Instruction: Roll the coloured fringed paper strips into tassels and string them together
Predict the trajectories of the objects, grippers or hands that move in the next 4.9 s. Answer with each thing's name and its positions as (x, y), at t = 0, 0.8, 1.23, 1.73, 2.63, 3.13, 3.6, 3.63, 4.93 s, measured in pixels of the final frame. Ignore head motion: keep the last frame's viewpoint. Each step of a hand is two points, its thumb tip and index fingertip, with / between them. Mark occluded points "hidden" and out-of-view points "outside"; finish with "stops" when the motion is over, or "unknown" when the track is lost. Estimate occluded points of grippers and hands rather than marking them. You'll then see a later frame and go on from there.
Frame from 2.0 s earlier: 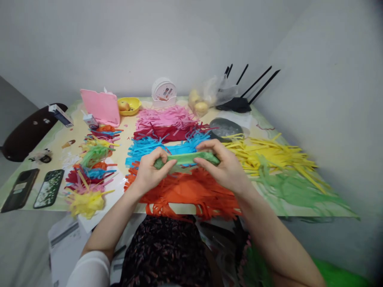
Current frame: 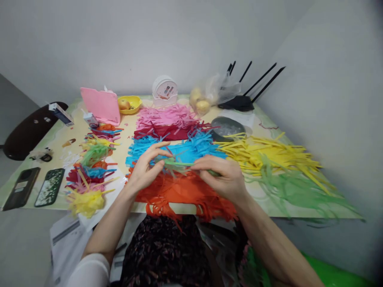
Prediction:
light green fringed paper tassel: (178, 166) (184, 166) (189, 153) (163, 163) (155, 193) (156, 231) (160, 234) (160, 233) (77, 206)
left hand: (171, 164)/(177, 160) (176, 162)/(182, 160) (185, 152)/(188, 149) (161, 145)/(166, 148) (160, 190)/(161, 191) (159, 225)/(162, 227) (165, 221)/(163, 224) (166, 221)/(164, 222) (86, 207)/(88, 202)
right hand: (200, 168)/(189, 173) (179, 168)/(180, 169) (187, 151)/(183, 150) unknown

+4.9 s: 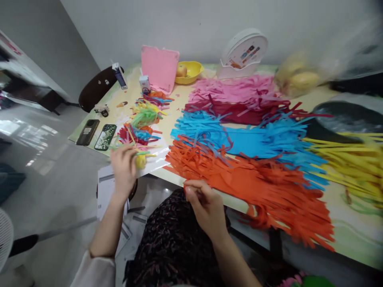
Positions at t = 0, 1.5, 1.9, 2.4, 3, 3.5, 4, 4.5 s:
light green fringed paper tassel: (124, 153) hidden hidden hidden hidden hidden hidden (131, 149)
green plastic bag: (317, 282) outside outside outside outside outside outside outside
left hand: (131, 156)/(133, 154) outside outside outside outside outside unknown
right hand: (189, 189)/(184, 187) outside outside unknown

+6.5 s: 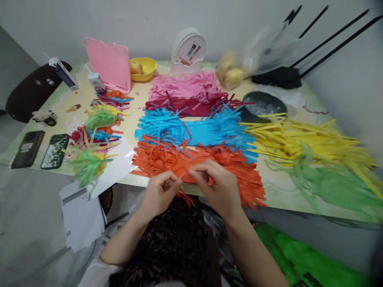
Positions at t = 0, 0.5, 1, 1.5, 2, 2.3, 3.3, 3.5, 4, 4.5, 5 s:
light green fringed paper tassel: (87, 165) (87, 165) (87, 165) (80, 161) (81, 156) (85, 155) (89, 157) (76, 155) (97, 134) stops
bunch of multicoloured paper tassels: (96, 138) (96, 138) (96, 138) (96, 138) (85, 138) (87, 137) (81, 133) (61, 135) (21, 117) (145, 136) (168, 134)
thin white string with needle: (183, 179) (179, 182) (167, 199) (150, 173) (152, 173) (153, 172) (150, 170) (149, 170) (147, 172) (188, 152) (187, 140)
left hand: (185, 180)/(178, 190) (177, 173)/(178, 179) (163, 186)/(165, 193) (102, 164)/(106, 157) (104, 157)/(109, 153) (107, 153)/(111, 146) (90, 139)/(94, 135) (45, 126)/(51, 121) outside (154, 110)/(149, 115) (177, 118)/(173, 118)
right hand: (189, 171)/(189, 176) (187, 186)/(183, 191) (164, 183)/(164, 191) (118, 143)/(116, 142) (114, 140)/(114, 139) (116, 141)/(115, 140) (117, 138)/(116, 140) (121, 139)/(119, 141) (134, 140)/(131, 139) (182, 117)/(185, 123) (183, 123)/(182, 130)

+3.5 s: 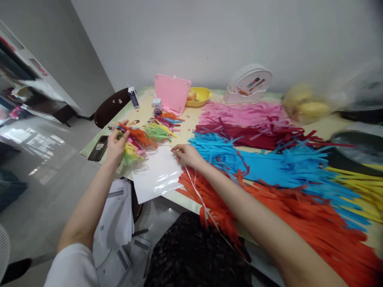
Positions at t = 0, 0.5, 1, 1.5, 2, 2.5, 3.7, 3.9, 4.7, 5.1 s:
light green fringed paper tassel: (133, 157) (151, 143) stops
bunch of multicoloured paper tassels: (136, 140) (121, 124) (227, 160) (244, 165) (242, 166) (236, 165) (237, 166) (236, 167) (227, 154) (244, 168)
thin white string with needle: (196, 190) (200, 192) (283, 188) (266, 172) (266, 177) (289, 154) (253, 171) (250, 176) (332, 213) (257, 152)
left hand: (128, 132)/(131, 128) (115, 110)/(114, 107) (244, 136)/(228, 139) (258, 147)/(245, 144) (259, 162)/(251, 161) (247, 145)/(241, 148) (248, 151)/(245, 150) (250, 154)/(248, 154) (232, 130)/(234, 138) (251, 141)/(235, 148)
right hand: (174, 152)/(170, 153) (193, 156)/(187, 155) (280, 149)/(277, 155) (262, 153)/(258, 160) (265, 154)/(261, 159) (355, 158)/(356, 161) (256, 154)/(251, 152) (252, 155)/(250, 142) outside (255, 152)/(248, 155)

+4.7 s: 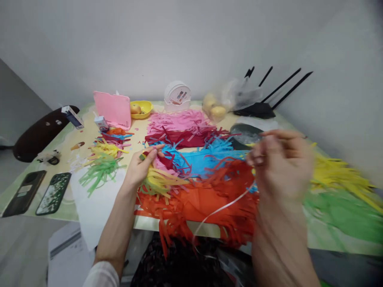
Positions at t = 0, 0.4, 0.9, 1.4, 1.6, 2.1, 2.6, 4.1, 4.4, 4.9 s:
bunch of multicoloured paper tassels: (160, 171) (171, 185) (172, 182) (173, 180) (173, 181) (174, 181) (176, 187) (175, 184) (176, 185) (180, 188)
thin white string with needle: (227, 205) (179, 165) (183, 161) (209, 208) (206, 208) (207, 207) (205, 163) (209, 210) (210, 210) (224, 161)
left hand: (158, 150)/(164, 154) (170, 159)/(166, 164) (179, 167)/(172, 163) (175, 162)/(172, 163) (175, 163)/(174, 163) (176, 164)/(176, 164) (181, 170)/(184, 170) (174, 169)/(175, 167) (177, 172)/(179, 172) (181, 174)/(181, 171)
right hand: (262, 136)/(261, 137) (176, 166)/(175, 169) (180, 162)/(178, 160) (184, 166)/(185, 166) (181, 169)/(183, 170) (182, 168)/(184, 169) (233, 145)/(235, 149) (179, 171)/(182, 169) (180, 172)/(178, 162) (264, 138)/(268, 147)

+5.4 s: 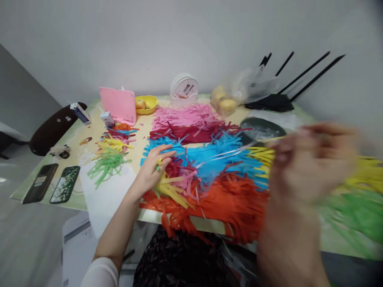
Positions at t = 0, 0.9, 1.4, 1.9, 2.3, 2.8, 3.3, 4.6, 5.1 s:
bunch of multicoloured paper tassels: (177, 180) (181, 167) (179, 177) (180, 178) (185, 182) (181, 191) (177, 184) (179, 187) (187, 187)
thin white string with needle: (216, 152) (196, 147) (186, 161) (185, 163) (192, 159) (178, 171) (180, 164) (183, 164) (214, 154)
left hand: (173, 160)/(179, 157) (157, 150)/(162, 145) (179, 161)/(176, 154) (180, 162)/(177, 158) (184, 171)/(184, 167) (187, 173)/(184, 169) (171, 160)/(168, 157) (175, 162)/(175, 161) (179, 171)/(180, 170)

